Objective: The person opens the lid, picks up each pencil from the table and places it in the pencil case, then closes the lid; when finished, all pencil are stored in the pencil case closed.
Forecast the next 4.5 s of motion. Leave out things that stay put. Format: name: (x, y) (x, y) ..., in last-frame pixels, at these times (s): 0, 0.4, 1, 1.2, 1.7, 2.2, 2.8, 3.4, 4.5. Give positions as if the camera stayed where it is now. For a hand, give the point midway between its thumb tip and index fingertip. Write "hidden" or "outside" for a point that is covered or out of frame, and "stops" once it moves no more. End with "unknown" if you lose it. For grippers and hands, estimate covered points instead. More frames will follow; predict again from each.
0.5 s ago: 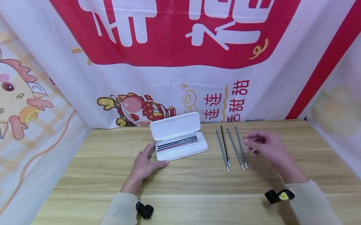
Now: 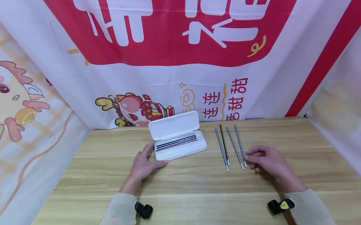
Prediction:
teal pencil: (240, 145) (241, 145) (245, 147) (245, 148) (245, 146) (248, 143) (251, 130) (242, 129) (180, 137)
right hand: (242, 155) (243, 157) (248, 161) (247, 162) (251, 159) (254, 155) (256, 145) (250, 143) (197, 133)

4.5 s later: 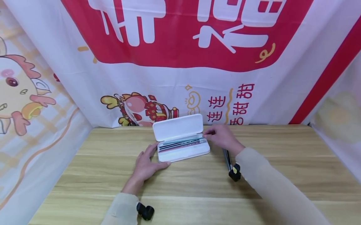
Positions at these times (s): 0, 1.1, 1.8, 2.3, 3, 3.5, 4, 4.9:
right hand: (201, 136) (194, 140) (202, 132) (229, 135) (237, 157) (239, 163) (241, 166) (242, 165)

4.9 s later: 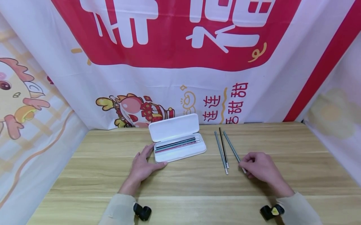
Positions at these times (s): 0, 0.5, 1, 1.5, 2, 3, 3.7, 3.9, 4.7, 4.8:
teal pencil: (235, 152) (241, 143) (245, 136) (217, 132) (191, 137) (177, 143) stops
right hand: (238, 163) (245, 154) (249, 148) (231, 139) (206, 134) (191, 137) (190, 137) (190, 137) (217, 128) (221, 132)

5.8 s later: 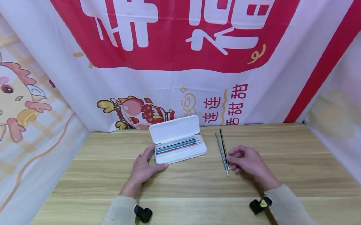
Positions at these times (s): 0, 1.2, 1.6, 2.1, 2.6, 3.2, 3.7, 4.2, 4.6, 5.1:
black pencil: (225, 149) (234, 149) (235, 151) (238, 147) (239, 144) (238, 136) (218, 133) (193, 133) (178, 141) (177, 142)
right hand: (225, 156) (234, 161) (235, 161) (238, 155) (242, 152) (243, 146) (230, 140) (208, 132) (196, 135) (191, 136)

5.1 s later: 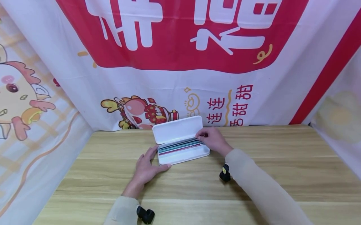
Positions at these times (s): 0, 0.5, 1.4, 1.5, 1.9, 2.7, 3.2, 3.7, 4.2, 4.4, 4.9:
teal pencil: (226, 157) (226, 157) (226, 157) (226, 157) (226, 157) (226, 157) (226, 156) (228, 156) (226, 156) (227, 156) (230, 149)
right hand: (194, 137) (193, 138) (199, 133) (205, 131) (224, 138) (228, 160) (226, 164) (228, 168) (229, 169) (229, 169) (233, 160)

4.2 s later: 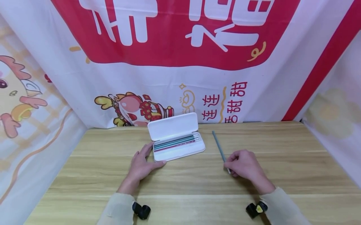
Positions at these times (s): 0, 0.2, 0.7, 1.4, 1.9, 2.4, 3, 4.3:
teal pencil: (221, 152) (221, 152) (224, 144) (223, 136) (197, 130) (177, 137) (175, 140) (175, 140)
right hand: (223, 165) (223, 164) (227, 156) (228, 149) (213, 134) (195, 132) (190, 133) (196, 125)

